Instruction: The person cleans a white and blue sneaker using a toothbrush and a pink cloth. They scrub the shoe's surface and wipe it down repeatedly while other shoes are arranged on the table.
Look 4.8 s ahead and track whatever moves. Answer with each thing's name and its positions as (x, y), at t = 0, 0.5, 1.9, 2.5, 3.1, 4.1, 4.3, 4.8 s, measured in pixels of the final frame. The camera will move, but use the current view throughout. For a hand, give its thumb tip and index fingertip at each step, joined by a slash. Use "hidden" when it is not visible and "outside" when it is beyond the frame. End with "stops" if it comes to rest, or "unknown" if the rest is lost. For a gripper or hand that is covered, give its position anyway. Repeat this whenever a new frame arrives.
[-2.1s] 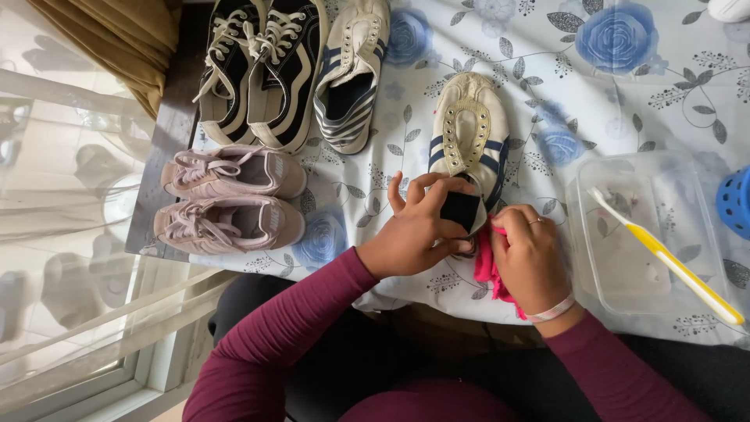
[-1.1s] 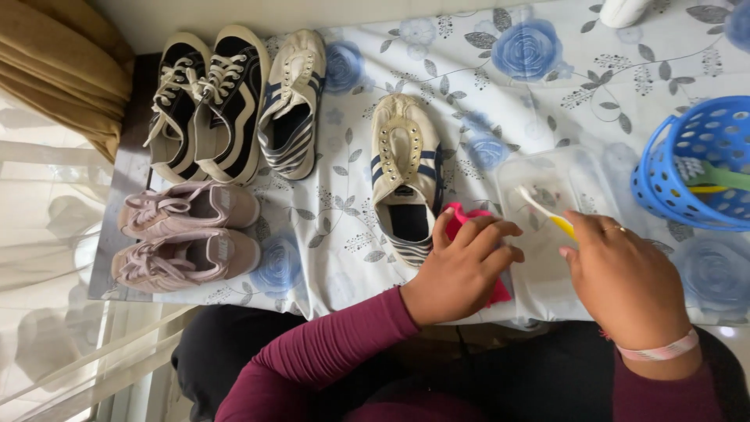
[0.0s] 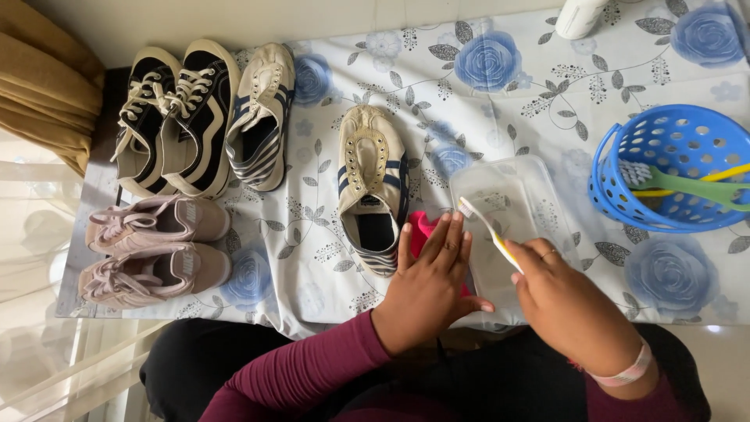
yellow and white toothbrush: (507, 251) (506, 246) (502, 241) (497, 245) (526, 233) (440, 278) (443, 272) (430, 269)
left hand: (496, 311)/(467, 233) (492, 302)/(468, 235) (492, 301)/(465, 235) (493, 299)/(463, 232) (421, 283)/(410, 227) (380, 244)/(376, 245) (394, 235)/(385, 236) (390, 238)/(384, 239)
right hand: (520, 280)/(504, 241) (535, 282)/(509, 236) (525, 290)/(508, 228) (525, 295)/(498, 237) (548, 273)/(527, 226) (475, 286)/(454, 279) (476, 284)/(460, 277) (452, 283)/(450, 277)

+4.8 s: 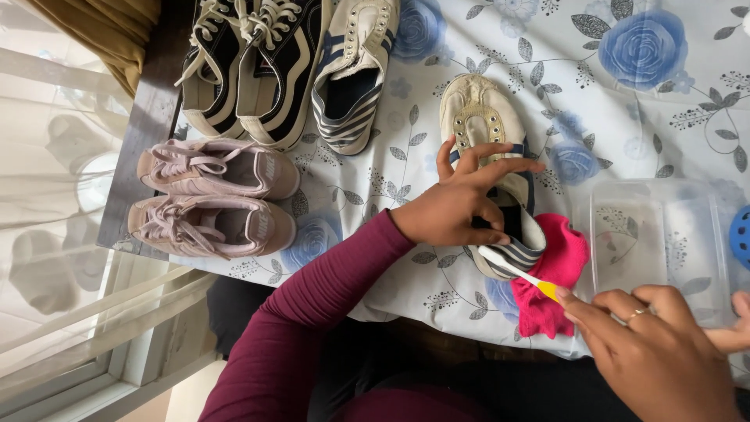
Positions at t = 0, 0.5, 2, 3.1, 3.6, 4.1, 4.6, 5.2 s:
yellow and white toothbrush: (551, 290) (537, 281) (534, 276) (534, 277) (528, 267) (544, 276) (543, 282) (538, 274)
left hand: (505, 243)/(495, 242) (506, 243)/(492, 243) (493, 231)/(476, 230) (496, 219)/(482, 226) (497, 217)/(482, 229) (493, 230)/(480, 229) (491, 235)/(481, 229) (497, 219)/(483, 227)
right hand: (575, 312)/(572, 304) (559, 305)/(554, 295) (557, 304)/(535, 282) (571, 305)/(543, 289) (557, 290)/(533, 274) (579, 298)/(558, 293) (574, 312)/(555, 300) (564, 304)/(541, 279)

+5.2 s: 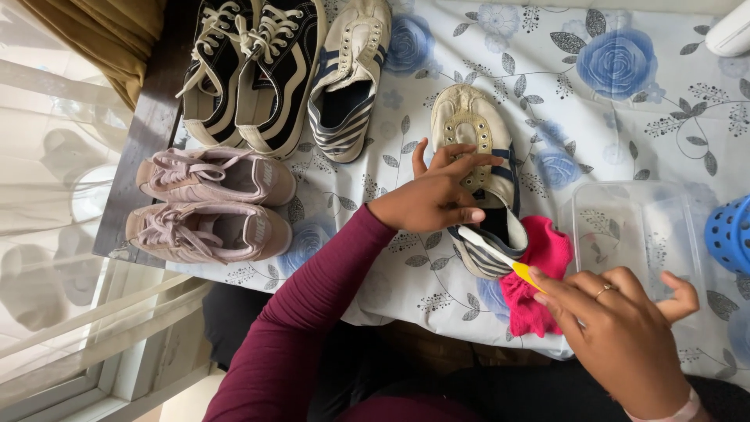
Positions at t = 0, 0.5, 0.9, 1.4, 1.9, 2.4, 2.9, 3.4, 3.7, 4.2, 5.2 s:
white and blue laceless sneaker: (478, 178) (478, 179) (478, 179) (477, 180) (478, 180) (477, 179) (477, 180) (476, 179) (479, 180) (489, 165) (480, 176)
yellow and white toothbrush: (525, 272) (517, 271) (518, 285) (532, 280) (531, 292) (520, 279) (519, 276) (518, 275) (562, 274) (622, 273) (641, 288)
left hand: (484, 220)/(472, 229) (480, 220)/(463, 230) (475, 232)/(469, 230) (476, 234)/(461, 230) (475, 235)/(461, 234) (477, 231)/(467, 229) (478, 234)/(464, 231) (478, 233)/(464, 232) (482, 231)/(472, 231) (586, 277)/(579, 252) (507, 211)/(487, 210)
right hand: (550, 300)/(527, 276) (545, 302)/(521, 278) (548, 313)/(527, 298) (564, 307)/(542, 291) (570, 320)/(542, 308) (545, 307)/(527, 286) (548, 304)/(530, 288) (551, 302)/(531, 288) (591, 304)/(572, 275) (656, 308)/(636, 274) (524, 290)/(531, 299)

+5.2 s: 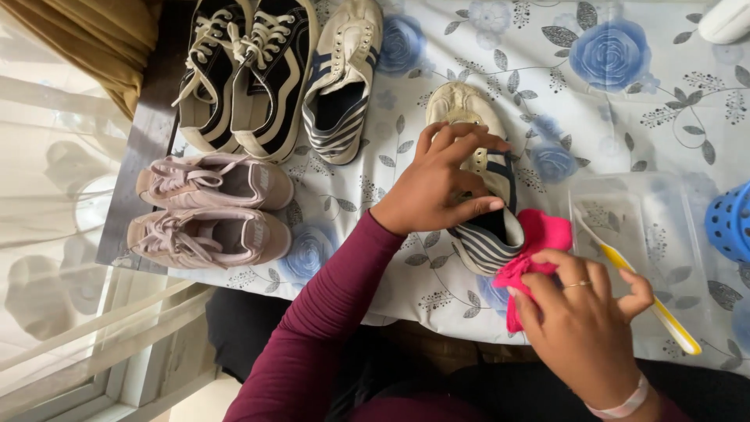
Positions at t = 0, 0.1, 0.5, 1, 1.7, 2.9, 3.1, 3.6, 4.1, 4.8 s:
pink cloth: (532, 258) (524, 264) (504, 246) (500, 248) (506, 251) (553, 287) (588, 297) stops
yellow and white toothbrush: (636, 281) (636, 281) (636, 281) (636, 281) (636, 281) (636, 281) (625, 251) (631, 262) (620, 267) (611, 265)
left hand: (502, 208)/(483, 207) (490, 220)/(466, 211) (473, 219)/(461, 226) (474, 225)/(455, 232) (467, 222)/(464, 229) (522, 227)/(526, 218) (558, 261)/(558, 254) (619, 297)/(599, 276) (604, 281)/(599, 265) (591, 274)/(592, 272)
right hand: (522, 286)/(529, 295) (519, 272)/(534, 277) (464, 246)/(463, 255) (508, 240)/(496, 233) (484, 247)/(480, 258) (560, 288)/(553, 261) (632, 296)/(639, 263) (678, 290)/(651, 255) (645, 305)/(636, 264) (636, 315)/(630, 264)

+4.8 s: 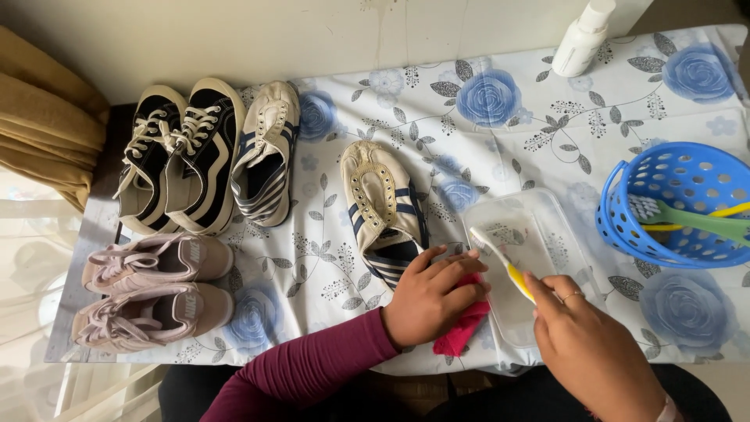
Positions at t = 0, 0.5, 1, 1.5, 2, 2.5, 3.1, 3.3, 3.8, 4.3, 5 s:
white and blue laceless sneaker: (383, 213) (383, 213) (383, 213) (383, 213) (384, 217) (381, 202) (377, 196) stops
yellow and white toothbrush: (519, 279) (523, 281) (541, 277) (542, 269) (539, 270) (531, 267) (461, 285) (448, 296) (430, 296) (424, 301) (423, 282)
left hand: (481, 292)/(483, 291) (485, 299)/(484, 289) (476, 291)/(475, 281) (454, 265)/(449, 259) (435, 291)/(416, 265) (414, 271)/(399, 264) (410, 245)/(399, 255) (394, 246)/(384, 263) (387, 247)/(377, 264) (395, 250)/(380, 265) (405, 254)/(391, 263)
right hand: (540, 323)/(526, 276) (541, 327)/(532, 277) (560, 313)/(543, 270) (558, 305)/(544, 262) (551, 300)/(540, 263) (545, 302)/(531, 263) (459, 331)/(461, 276) (451, 350)/(444, 292) (447, 344)/(423, 298) (448, 360)/(417, 310) (427, 338)/(413, 292)

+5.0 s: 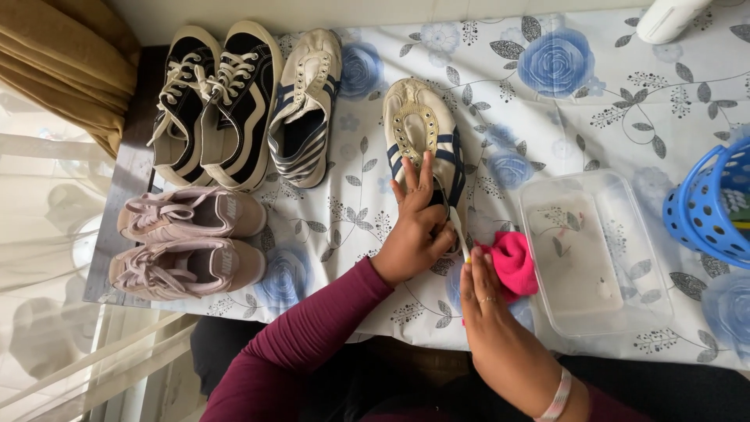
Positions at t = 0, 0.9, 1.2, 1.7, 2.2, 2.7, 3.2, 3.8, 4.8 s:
yellow and white toothbrush: (468, 258) (470, 276) (472, 254) (466, 275) (468, 263) (469, 264) (472, 258) stops
right hand: (470, 315)/(462, 268) (488, 337)/(465, 288) (495, 318)/(467, 265) (484, 334)/(461, 286) (496, 329)/(462, 269) (496, 330)/(463, 270) (506, 321)/(465, 266) (499, 316)/(463, 269) (506, 321)/(470, 266)

